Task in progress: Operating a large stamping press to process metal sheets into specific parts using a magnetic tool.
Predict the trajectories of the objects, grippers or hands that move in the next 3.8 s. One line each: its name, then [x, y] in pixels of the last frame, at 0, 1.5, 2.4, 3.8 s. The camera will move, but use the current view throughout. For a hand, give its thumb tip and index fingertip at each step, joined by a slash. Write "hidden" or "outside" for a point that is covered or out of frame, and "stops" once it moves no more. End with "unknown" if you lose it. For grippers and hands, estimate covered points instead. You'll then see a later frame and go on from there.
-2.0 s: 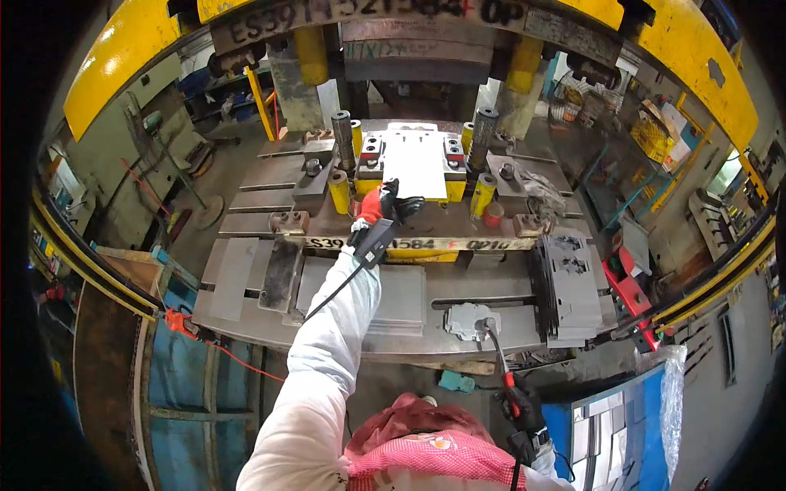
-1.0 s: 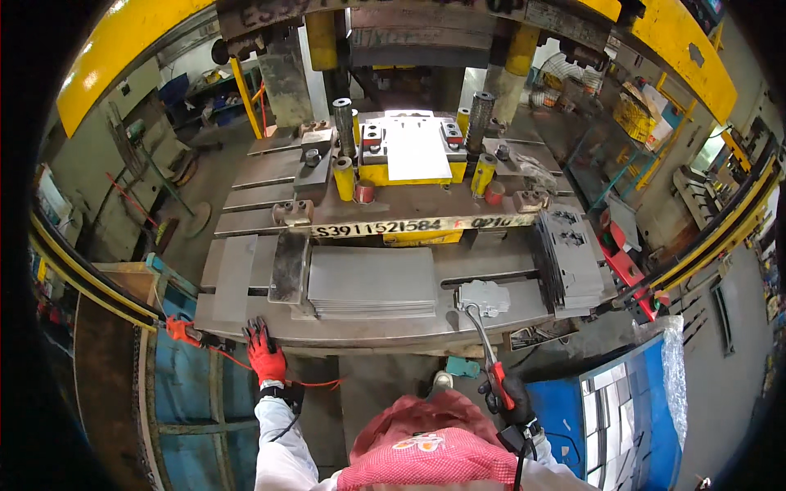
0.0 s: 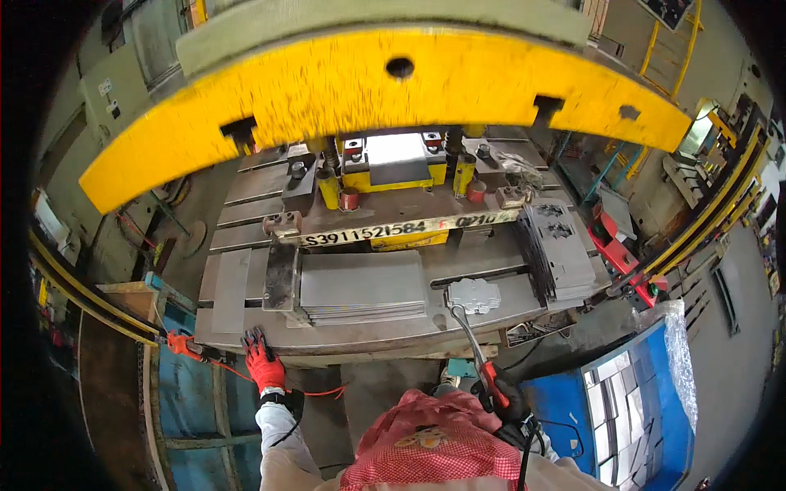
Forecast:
red-handled magnetic pickup tool: [483, 360] [441, 147] [534, 306] [441, 183]
rectangular metal sheet: [397, 157] [397, 157] [401, 264] [398, 170]
small stamped metal part: hidden [389, 118] [472, 294] [472, 294]
left hand: [275, 356]/[259, 335] [346, 287]/[323, 265] [350, 222]/[349, 211] [384, 198]/[404, 198]
right hand: [502, 380]/[482, 378] [456, 158]/[445, 162] [536, 335]/[528, 312] [452, 191]/[444, 198]

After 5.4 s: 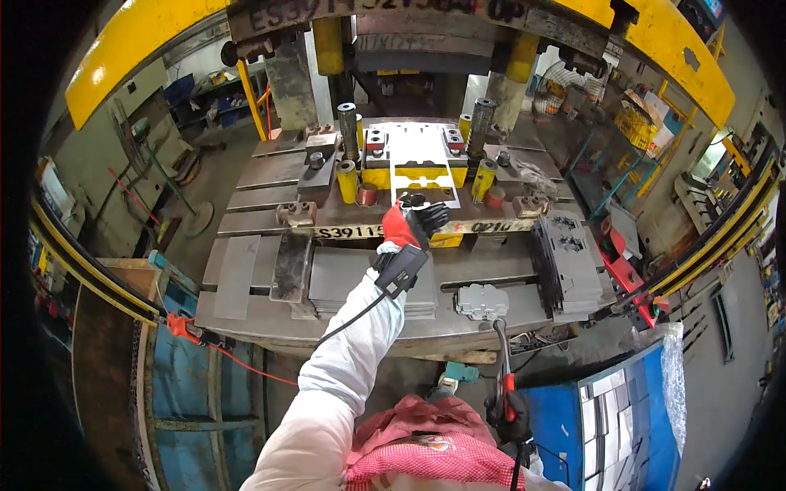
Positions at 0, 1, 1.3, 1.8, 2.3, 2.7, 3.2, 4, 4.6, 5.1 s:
red-handled magnetic pickup tool: [507, 372] [508, 380] [510, 376] [486, 209] [511, 201] [522, 339] [482, 297] [508, 362] [499, 250] [487, 250]
rectangular metal sheet: [421, 168] [420, 179] [420, 168] [421, 168] [408, 171] [165, 335] hidden hidden hidden hidden
rectangular metal sheet: [354, 276] [354, 276] [354, 276] [354, 276] [354, 276] [354, 276] [354, 276] [404, 272] [427, 165] [417, 165]
small stamped metal part: hidden hidden hidden [418, 134] [452, 144] [478, 299] stops
left hand: [410, 193]/[423, 196] [400, 195]/[418, 200] [401, 192]/[418, 196] [402, 196]/[420, 200] [386, 231]/[383, 210] [203, 405]/[197, 394] [206, 364]/[208, 356] [396, 322]/[399, 308] [397, 184]/[404, 179] [389, 186]/[391, 175]
right hand: [514, 394]/[496, 397] [510, 398]/[493, 399] [510, 397]/[496, 393] [501, 232]/[484, 212] [525, 225]/[507, 214] [530, 356]/[521, 344] [495, 316]/[485, 299] [529, 381]/[503, 356] [522, 267]/[498, 259] [509, 267]/[484, 261]

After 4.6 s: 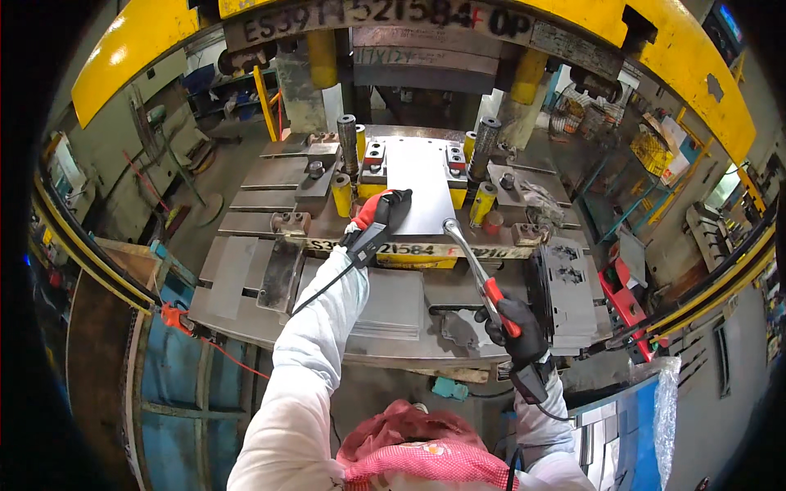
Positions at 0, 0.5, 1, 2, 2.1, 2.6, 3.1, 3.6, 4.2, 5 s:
red-handled magnetic pickup tool: [486, 281] [473, 280] [480, 278] [477, 277] [474, 276] [479, 280] [481, 280] [455, 180] [511, 358] [492, 374]
rectangular metal sheet: [418, 187] [407, 187] [412, 187] [407, 185] [402, 184] [412, 191] [417, 188] [414, 186] [417, 193] [415, 171]
small stamped metal part: hidden hidden hidden hidden hidden hidden hidden [413, 146] [478, 305] [469, 326]
left hand: [393, 200]/[401, 195] [383, 202]/[388, 190] [389, 212]/[409, 214] [395, 211]/[409, 212] [394, 211]/[408, 212] [390, 209]/[409, 209] [398, 205]/[416, 210] [390, 209]/[403, 213] [387, 214]/[399, 216] [395, 188]/[409, 195]
right hand: [507, 302]/[486, 288] [493, 301]/[470, 290] [500, 299]/[480, 291] [500, 296]/[481, 285] [499, 296]/[480, 285] [499, 300]/[479, 291] [500, 300]/[481, 290] [469, 198]/[460, 194] [519, 378]/[509, 361] [501, 394]/[492, 379]

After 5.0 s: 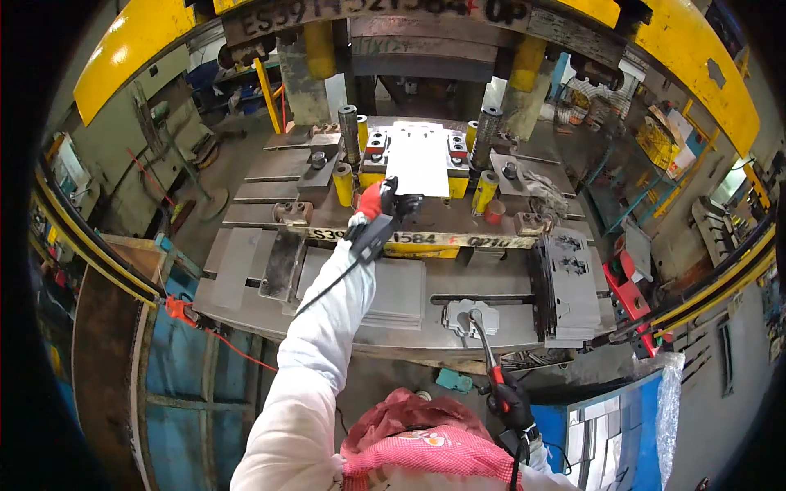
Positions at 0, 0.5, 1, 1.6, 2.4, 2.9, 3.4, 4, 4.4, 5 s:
red-handled magnetic pickup tool: [494, 366] [496, 374] [491, 376] [483, 385] [476, 396] [470, 393] [463, 399] [483, 210] [464, 166] [498, 364]
small stamped metal part: hidden hidden hidden hidden hidden hidden hidden hidden [418, 124] [463, 316]
left hand: [397, 178]/[412, 185] [392, 170]/[409, 175] [396, 176]/[414, 178] [267, 289]/[259, 280] [270, 336]/[259, 311] [267, 335]/[257, 310] [267, 335]/[257, 310] [267, 346]/[248, 327] [327, 317]/[304, 293] [429, 188]/[430, 184]
right hand: [502, 387]/[494, 371] [508, 395]/[494, 383] [503, 398]/[489, 399] [493, 408]/[478, 400] [483, 420]/[471, 408] [479, 418]/[465, 404] [471, 423]/[458, 407] [494, 231]/[479, 226] [482, 182]/[468, 182] [510, 382]/[501, 373]

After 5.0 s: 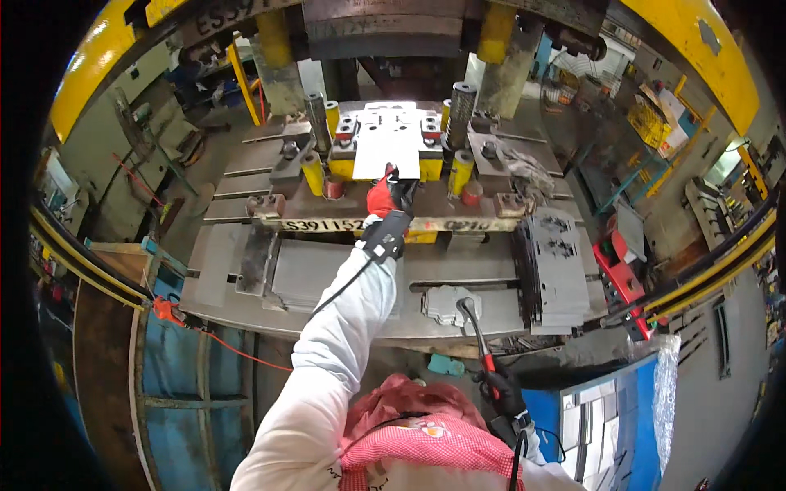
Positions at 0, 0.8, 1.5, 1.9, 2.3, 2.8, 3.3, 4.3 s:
red-handled magnetic pickup tool: [485, 352] [460, 315] [440, 183] [444, 183] [490, 272] [484, 384] [490, 401] [485, 402]
rectangular metal sheet: [387, 144] [385, 266] [395, 160] [395, 160] [391, 158] [400, 159] [399, 158] [398, 174]
left hand: [410, 172]/[413, 168] [345, 205]/[356, 199] [360, 206]/[388, 209] [386, 187]/[404, 184] [383, 185]/[403, 186] [389, 183]/[408, 186] [388, 182]/[407, 184] [382, 182]/[410, 187]
right hand: [497, 371]/[489, 362] [474, 344]/[466, 306] [455, 197]/[442, 196] [456, 197]/[445, 192] [500, 301]/[484, 282] [491, 407]/[475, 401] [496, 425]/[486, 413] [491, 422]/[482, 411]

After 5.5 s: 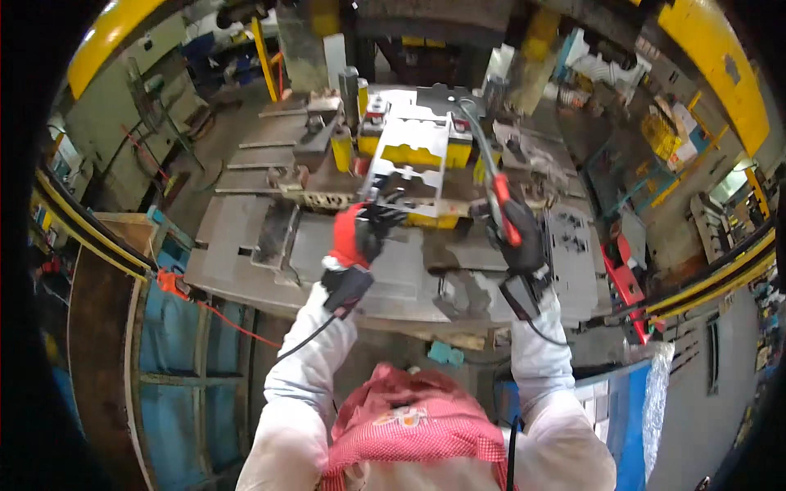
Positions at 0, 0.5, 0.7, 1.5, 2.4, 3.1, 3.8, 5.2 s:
red-handled magnetic pickup tool: [496, 176] [507, 335] [507, 332] [461, 311] [460, 234] [467, 228] [479, 226] [476, 224]
rectangular metal sheet: [410, 157] [103, 330] [95, 356] hidden hidden hidden hidden hidden
rectangular metal sheet: [375, 252] [375, 252] [375, 252] [355, 258] [423, 138] [411, 138] stops
small stamped metal part: [447, 101] [471, 283] [467, 287] stops
left hand: [382, 220]/[384, 214] [177, 341]/[182, 334] [157, 345]/[162, 338] [395, 305]/[392, 293] [389, 165]/[394, 150] [396, 163]/[411, 167] stops
right hand: [507, 204]/[492, 186] [516, 355]/[506, 340] [515, 354]/[507, 337] [476, 341]/[466, 311] [476, 259]/[459, 244] [490, 251]/[469, 239] [505, 241]/[482, 234] [504, 241]/[479, 235]

